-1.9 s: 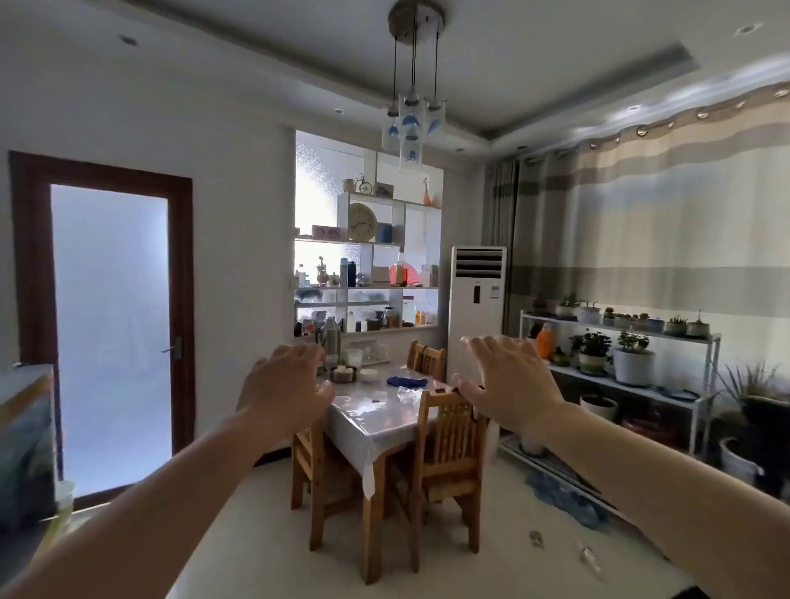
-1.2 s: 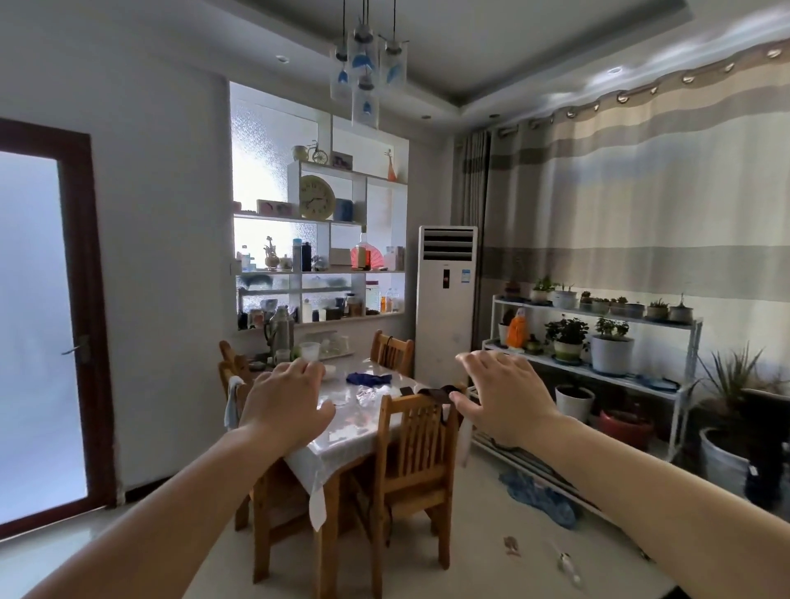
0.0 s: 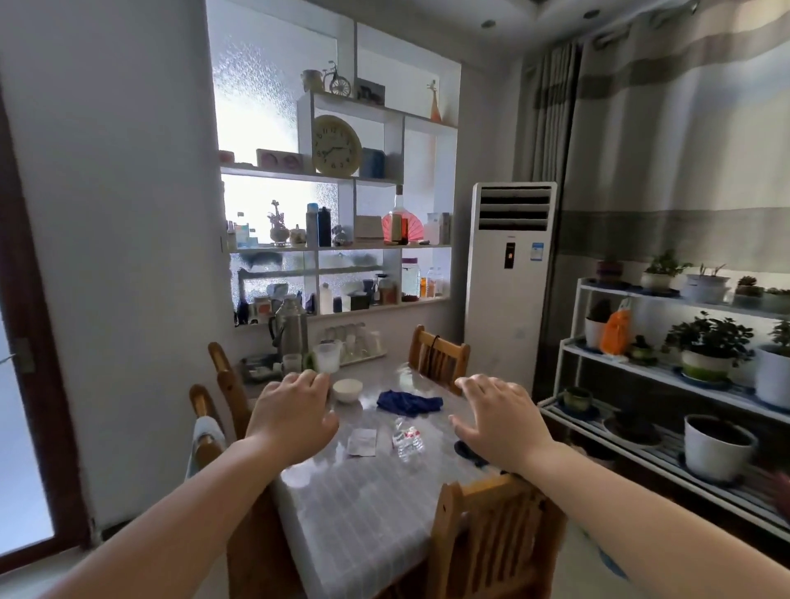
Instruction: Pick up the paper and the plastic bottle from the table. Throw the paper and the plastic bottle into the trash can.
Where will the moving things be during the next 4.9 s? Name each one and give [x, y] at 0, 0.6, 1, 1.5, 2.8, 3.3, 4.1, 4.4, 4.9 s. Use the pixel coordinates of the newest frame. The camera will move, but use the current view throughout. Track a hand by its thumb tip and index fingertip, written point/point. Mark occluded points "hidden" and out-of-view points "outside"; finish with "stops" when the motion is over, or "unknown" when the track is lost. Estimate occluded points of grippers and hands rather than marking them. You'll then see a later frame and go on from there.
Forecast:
white printed paper slip: [362, 442] [362, 442] [362, 442] [362, 442] [286, 387] [62, 396] outside outside outside
clear plastic bottle with red and white label: [407, 443] [407, 443] [407, 443] [407, 443] [327, 385] [135, 395] outside outside outside
left hand: [335, 406]/[330, 382] [367, 374]/[362, 363] [366, 401]/[361, 394] [359, 429]/[354, 421] [281, 389]/[286, 385] [39, 417]/[51, 409] outside outside outside
right hand: [446, 410]/[455, 378] [425, 378]/[429, 362] [416, 400]/[419, 391] [410, 431]/[410, 424] [343, 389]/[339, 373] [161, 394]/[151, 375] outside outside outside

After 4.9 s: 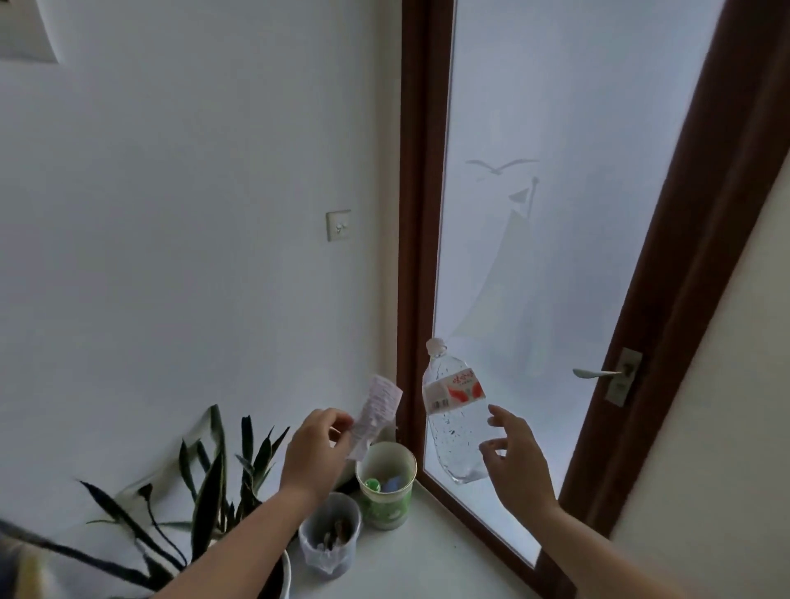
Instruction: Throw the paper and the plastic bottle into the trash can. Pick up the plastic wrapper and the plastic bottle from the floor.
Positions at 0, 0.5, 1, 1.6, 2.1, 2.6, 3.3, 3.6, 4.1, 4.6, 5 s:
white printed paper slip: [374, 416] [362, 349] [355, 334] [343, 410] [337, 461] [325, 482] [336, 464] [336, 464] hidden hidden hidden
clear plastic bottle with red and white label: [456, 410] [423, 357] [402, 370] [407, 436] [388, 460] [381, 456] [381, 456] [381, 456] hidden hidden hidden
left hand: [359, 426]/[354, 426] [350, 357]/[347, 358] [343, 347]/[344, 344] [333, 419]/[335, 415] [330, 469]/[332, 465] [320, 485]/[317, 486] [323, 422]/[317, 420] [328, 354]/[326, 348] [360, 268]/[358, 257] [451, 242]/[452, 226] [574, 284]/[580, 263]
right hand: [482, 444]/[487, 409] [439, 365]/[441, 345] [423, 357]/[413, 345] [413, 413]/[410, 409] [392, 431]/[394, 430] [387, 438]/[387, 436] [375, 403]/[372, 394] [371, 347]/[370, 338] [403, 262]/[404, 250] [502, 244]/[512, 226] [656, 303]/[678, 279]

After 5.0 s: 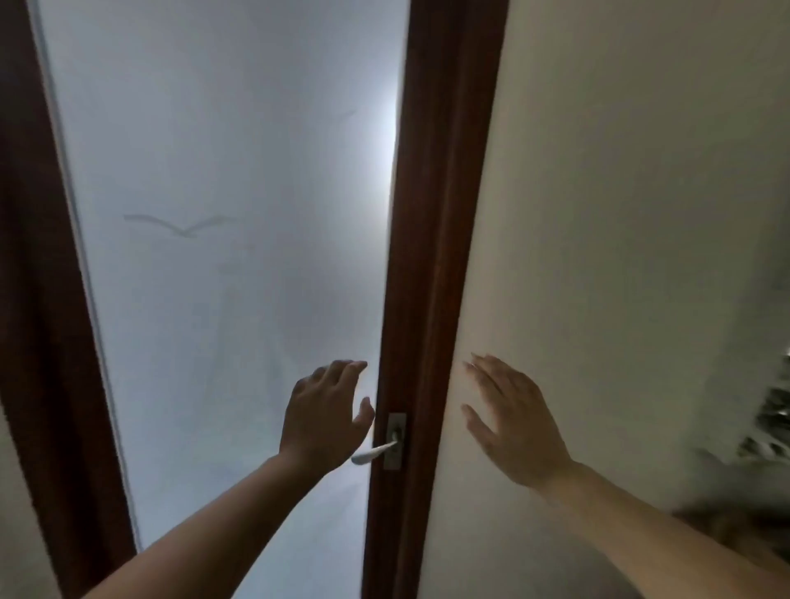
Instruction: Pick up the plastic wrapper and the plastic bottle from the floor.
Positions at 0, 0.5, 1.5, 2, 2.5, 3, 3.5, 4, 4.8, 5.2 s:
left hand: [370, 399]/[364, 365] [656, 482]/[653, 428] unknown
right hand: [465, 403]/[465, 363] outside unknown

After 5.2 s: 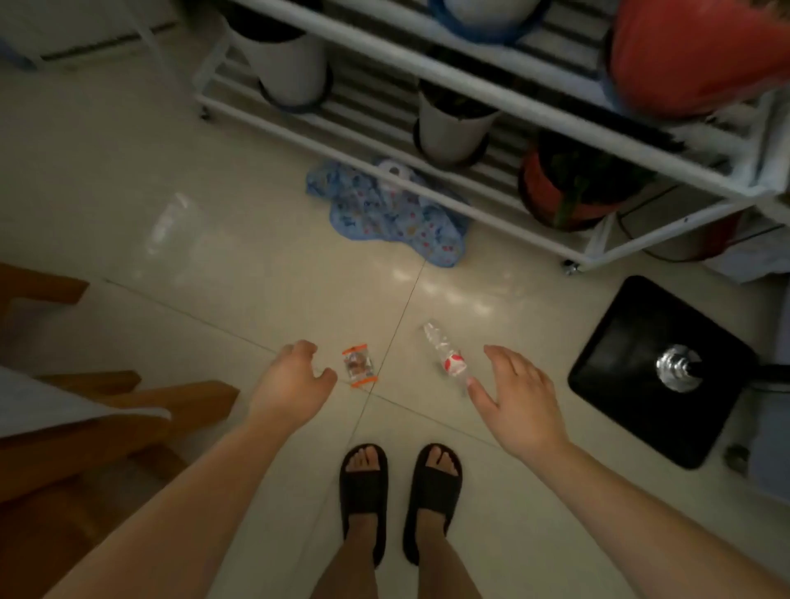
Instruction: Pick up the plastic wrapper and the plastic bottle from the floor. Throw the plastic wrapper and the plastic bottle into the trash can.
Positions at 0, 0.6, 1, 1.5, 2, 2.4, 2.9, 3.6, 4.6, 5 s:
clear plastic wrapper with orange ends: [359, 366] [359, 366] [362, 366] [359, 362] [356, 362] [331, 352] outside hidden hidden hidden
clear plastic bottle with red and white label: [448, 354] [445, 349] [443, 347] [433, 345] [436, 348] [432, 336] [363, 147] hidden hidden hidden
left hand: [329, 366]/[312, 343] [359, 369]/[343, 363] [361, 364]/[349, 368] [360, 366]/[347, 366] [359, 360]/[350, 364] [333, 352]/[319, 357] outside unknown
right hand: [469, 376]/[484, 346] [435, 363]/[458, 346] [435, 362]/[452, 348] [428, 360]/[443, 341] [428, 363]/[443, 345] [425, 358]/[449, 330] [298, 236]/[390, 137] unknown

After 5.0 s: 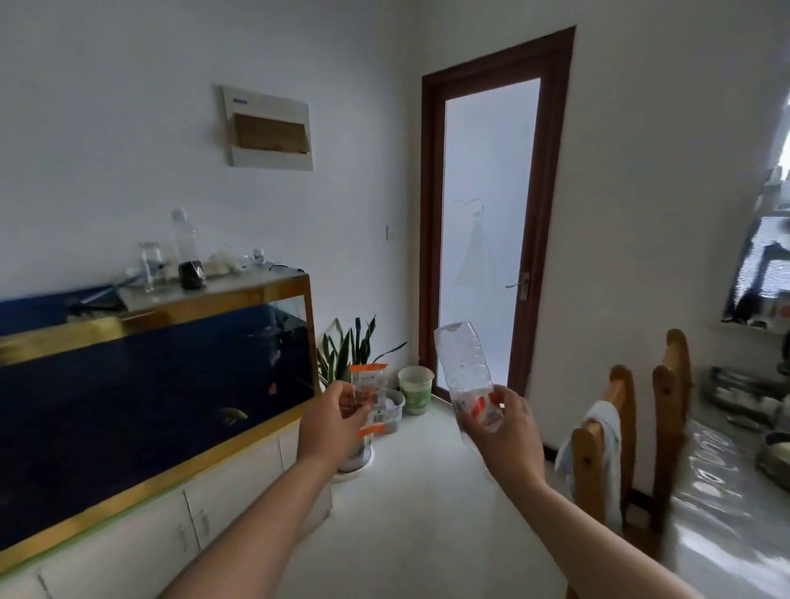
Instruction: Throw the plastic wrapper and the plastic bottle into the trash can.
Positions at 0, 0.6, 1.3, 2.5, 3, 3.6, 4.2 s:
clear plastic wrapper with orange ends: [369, 399] [396, 316] [411, 278] [406, 277] [392, 296] [392, 343] [393, 365]
clear plastic bottle with red and white label: [469, 379] [461, 315] [448, 276] [432, 271] [417, 293] [420, 341] [412, 356]
left hand: [372, 402]/[362, 396] [398, 315]/[391, 315] [414, 279]/[408, 278] [407, 276]/[403, 277] [392, 295]/[389, 297] [392, 343]/[391, 342] [394, 365]/[391, 366]
right hand: [457, 407]/[490, 386] [453, 324]/[472, 321] [442, 282]/[456, 280] [432, 276]/[438, 272] [418, 297]/[423, 295] [421, 342]/[425, 342] [413, 353]/[417, 352]

